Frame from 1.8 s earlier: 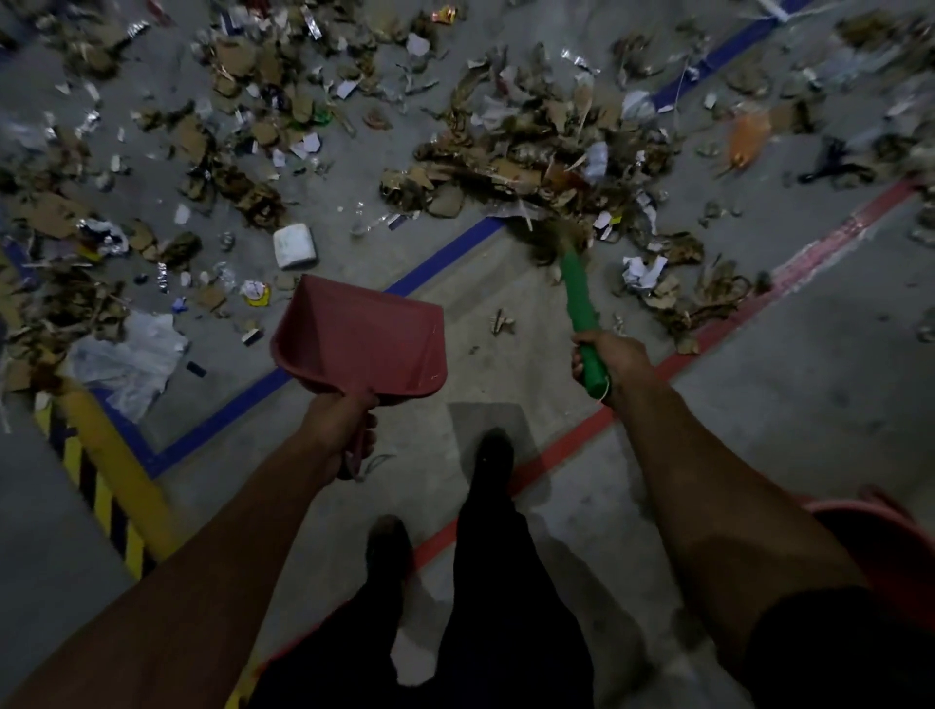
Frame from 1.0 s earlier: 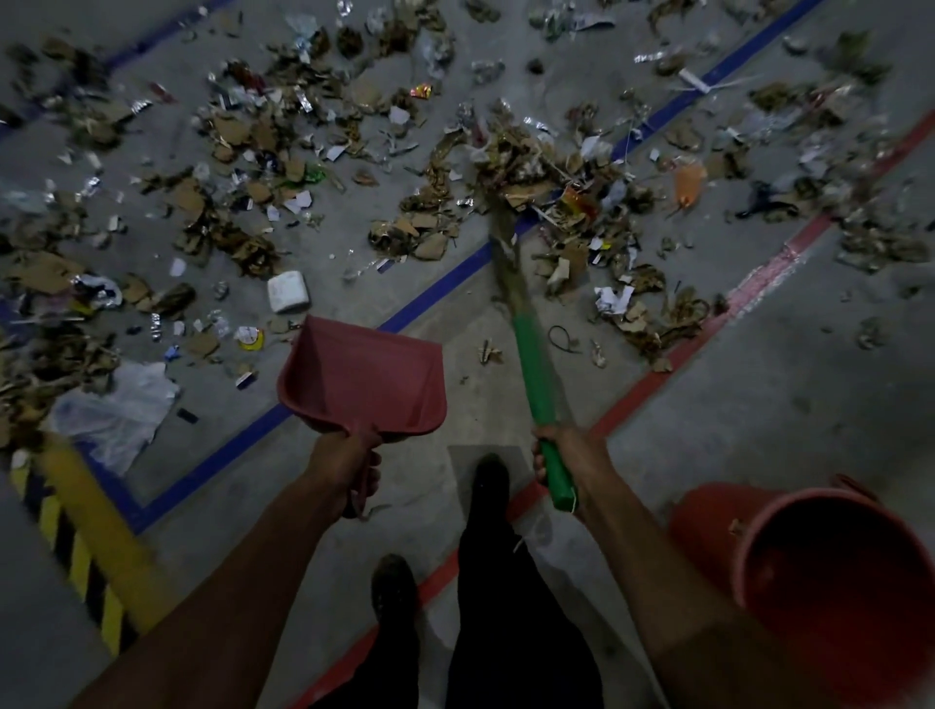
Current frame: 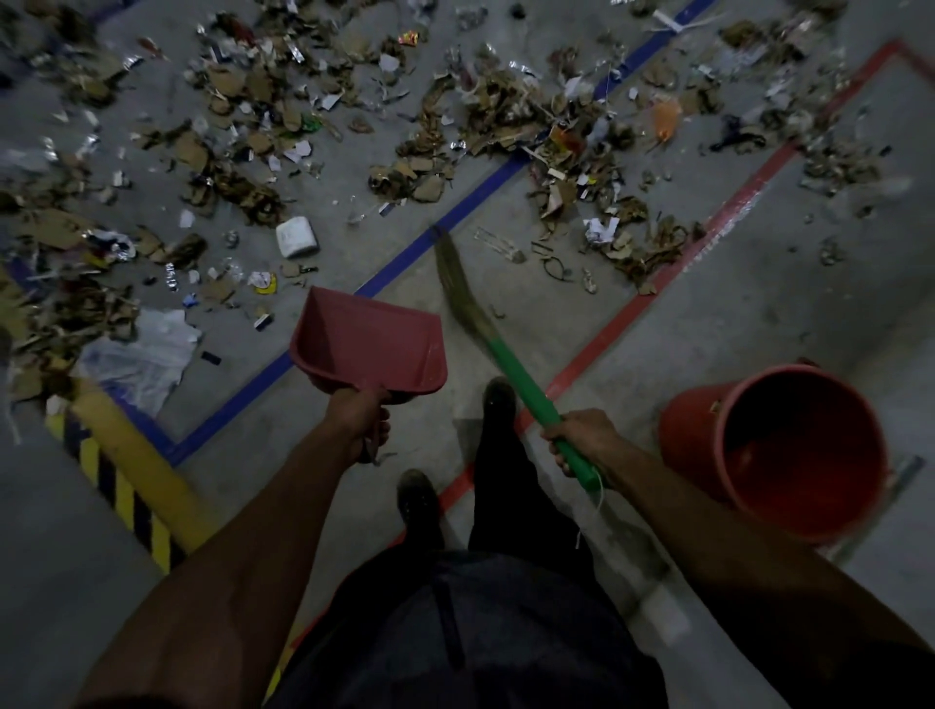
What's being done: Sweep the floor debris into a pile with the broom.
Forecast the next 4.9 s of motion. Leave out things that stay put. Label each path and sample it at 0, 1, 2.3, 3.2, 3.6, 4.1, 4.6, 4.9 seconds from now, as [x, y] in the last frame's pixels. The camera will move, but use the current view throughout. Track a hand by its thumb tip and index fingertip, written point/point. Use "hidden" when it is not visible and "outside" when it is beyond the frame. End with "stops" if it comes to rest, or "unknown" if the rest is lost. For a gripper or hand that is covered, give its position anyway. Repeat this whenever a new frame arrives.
red dustpan: [370, 348] [497, 298] [490, 286] [325, 467] [232, 524] [49, 544] outside outside
green-handled grass broom: [501, 354] [638, 250] [681, 194] [500, 339] [393, 309] [111, 329] outside outside
left hand: [399, 397]/[389, 403] [508, 328]/[513, 352] [516, 334]/[514, 345] [378, 499]/[369, 511] [301, 537]/[291, 560] [114, 548]/[120, 568] outside outside
right hand: [543, 439]/[548, 442] [658, 312]/[664, 315] [676, 276]/[684, 276] [523, 400]/[528, 403] [423, 403]/[431, 395] [200, 397]/[200, 391] [5, 393]/[9, 385] outside

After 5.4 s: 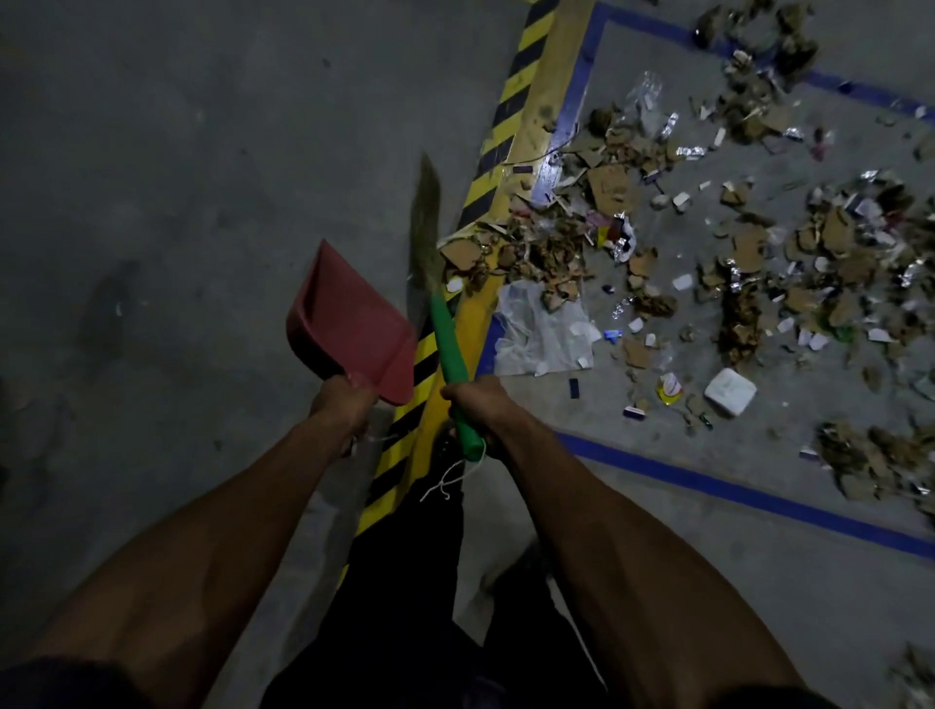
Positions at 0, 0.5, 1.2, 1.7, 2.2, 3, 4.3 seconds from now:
red dustpan: [352, 329] [376, 311] [416, 307] [481, 325] [623, 361] [833, 378] [643, 470]
green-handled grass broom: [441, 314] [548, 310] [573, 341] [693, 379] [782, 402] outside [769, 515]
left hand: [371, 389]/[369, 403] [392, 363]/[389, 382] [429, 365]/[417, 377] [482, 386]/[472, 385] [610, 414]/[608, 417] [810, 427]/[818, 433] [648, 538]/[635, 535]
right hand: [444, 392]/[456, 397] [524, 387]/[521, 393] [543, 418]/[540, 426] [636, 440]/[636, 446] [738, 458]/[743, 466] outside [733, 612]/[740, 614]

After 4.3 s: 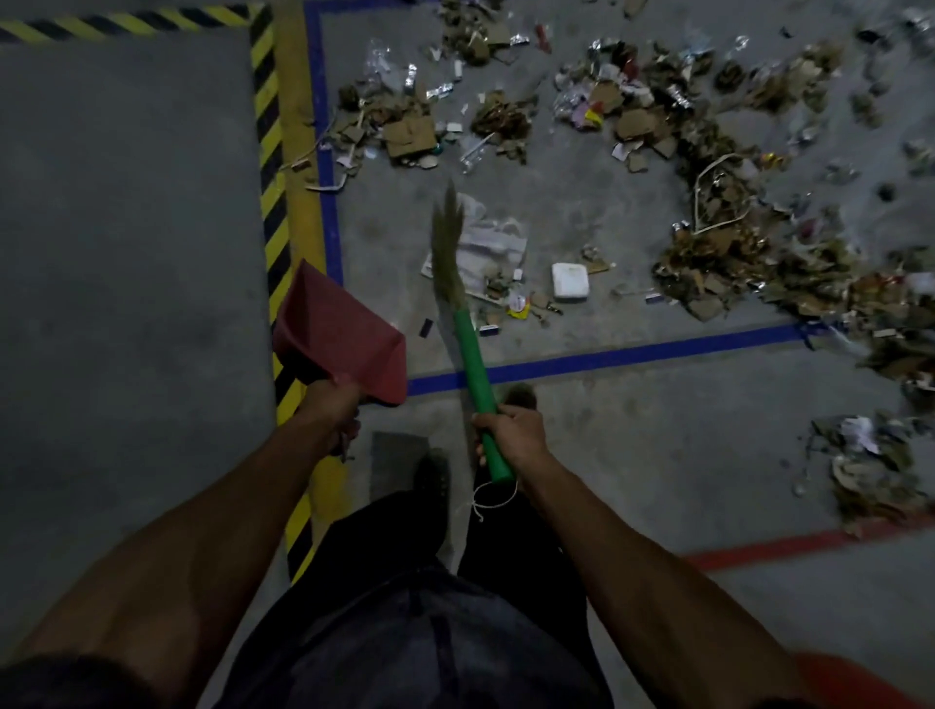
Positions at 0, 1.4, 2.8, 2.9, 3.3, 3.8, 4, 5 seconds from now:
red dustpan: [339, 339] [274, 397] [558, 333] [599, 329] [706, 298] [736, 283] [743, 291] [713, 343]
green-handled grass broom: [466, 330] [516, 382] [708, 344] [758, 329] [869, 293] outside outside [857, 374]
small white square block: [570, 281] [570, 281] [570, 281] [680, 318] [725, 319] stops
translucent white plastic sheet: [485, 246] [485, 246] [485, 246] [669, 218] [706, 182] [783, 207] [731, 213] [731, 213]
left hand: [377, 395]/[362, 396] [317, 446]/[302, 454] [557, 391]/[556, 395] [600, 386]/[600, 390] [708, 353]/[709, 357] [734, 338]/[737, 340] [739, 347]/[743, 349] [705, 401]/[709, 406]
right hand: [474, 423]/[477, 421] [515, 460]/[518, 466] [703, 429]/[706, 431] [746, 406]/[749, 407] [855, 340]/[849, 344] outside outside [828, 454]/[835, 450]

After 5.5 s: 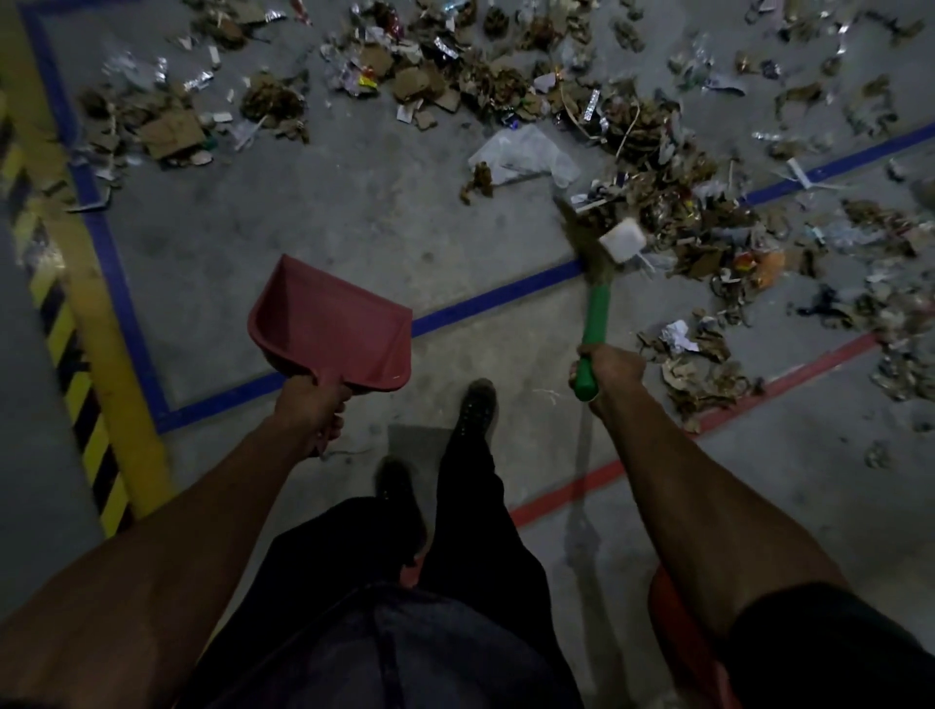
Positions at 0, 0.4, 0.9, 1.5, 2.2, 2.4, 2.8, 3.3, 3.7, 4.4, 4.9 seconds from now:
red dustpan: [330, 330] [241, 355] outside outside outside outside outside outside outside outside outside
green-handled grass broom: [598, 295] [487, 305] [223, 185] outside outside outside outside outside outside outside outside
small white square block: [622, 240] [655, 235] stops
square brown cardboard piece: [171, 133] [171, 133] [171, 133] [171, 133] [171, 133] [171, 133] [228, 133] [399, 206] stops
left hand: [347, 391]/[344, 394] [269, 418]/[262, 427] [40, 388]/[11, 401] outside outside outside outside outside outside outside outside
right hand: [575, 359]/[585, 359] [458, 367]/[467, 372] [237, 304]/[263, 296] outside outside outside outside outside outside outside outside

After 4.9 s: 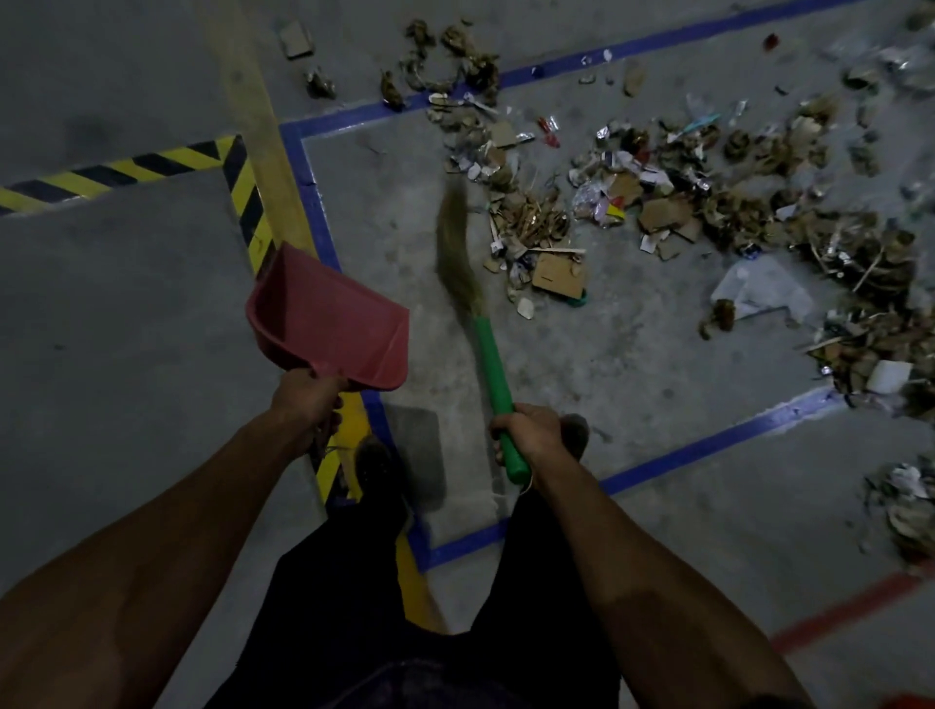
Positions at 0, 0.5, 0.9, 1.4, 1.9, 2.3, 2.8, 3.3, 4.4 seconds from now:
red dustpan: [329, 322] [525, 280] [589, 245] [606, 244] [592, 264] [570, 310] [507, 377] [400, 352] outside
green-handled grass broom: [482, 330] [675, 231] [776, 200] [788, 228] [805, 265] [677, 332] [756, 375] [627, 301] outside
square brown cardboard piece: [558, 275] [558, 275] [558, 275] [558, 275] [558, 275] [558, 275] [816, 319] [709, 268] [709, 268]
left hand: [353, 382]/[346, 391] [539, 331]/[541, 338] [595, 296]/[596, 306] [607, 300]/[611, 306] [593, 317]/[592, 329] [577, 368]/[573, 378] [514, 435]/[511, 451] [433, 418]/[421, 427] [159, 40]/[150, 53]
right hand: [491, 431]/[491, 422] [665, 306]/[668, 304] [753, 256]/[763, 253] [751, 309]/[760, 302] [770, 331]/[770, 330] [671, 441]/[671, 419] [716, 451]/[719, 451] [606, 412]/[616, 387] [260, 19]/[267, 7]

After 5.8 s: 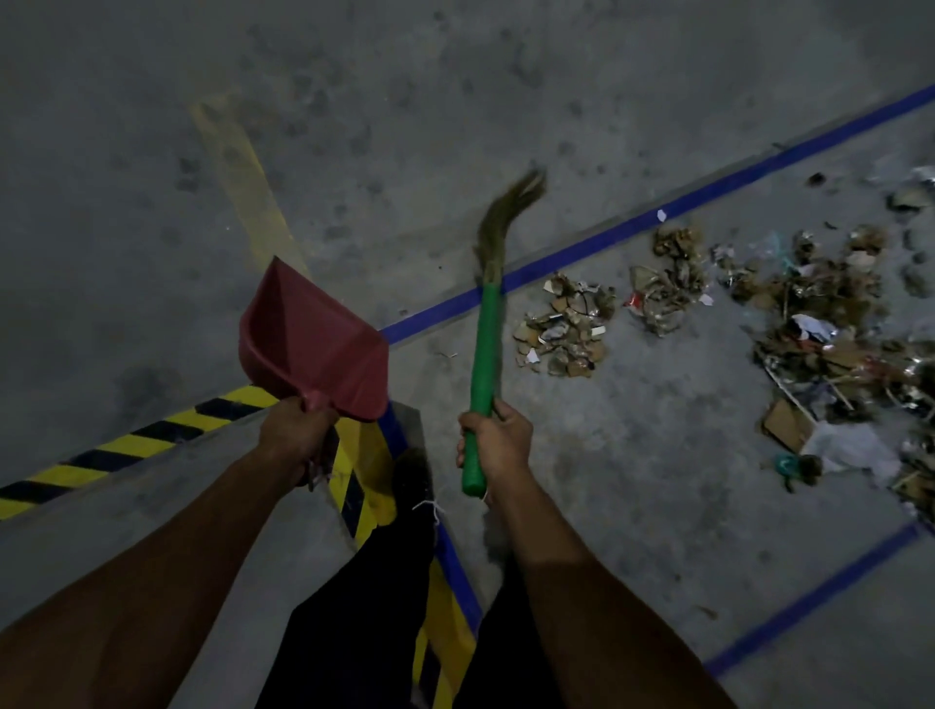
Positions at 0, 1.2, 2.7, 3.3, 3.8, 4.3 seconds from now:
red dustpan: [313, 345] [338, 330] [329, 579] [447, 444] [507, 371] [573, 336]
green-handled grass broom: [489, 310] [534, 264] [590, 545] [600, 475] [639, 424] [748, 409]
left hand: [331, 413]/[328, 420] [351, 397]/[350, 399] [365, 635]/[359, 647] [455, 511]/[454, 516] [509, 438]/[500, 448] [573, 390]/[559, 404]
right hand: [459, 422]/[470, 400] [499, 328]/[503, 326] [585, 658]/[583, 635] [594, 586]/[595, 568] [612, 554]/[634, 525] [711, 493]/[712, 484]

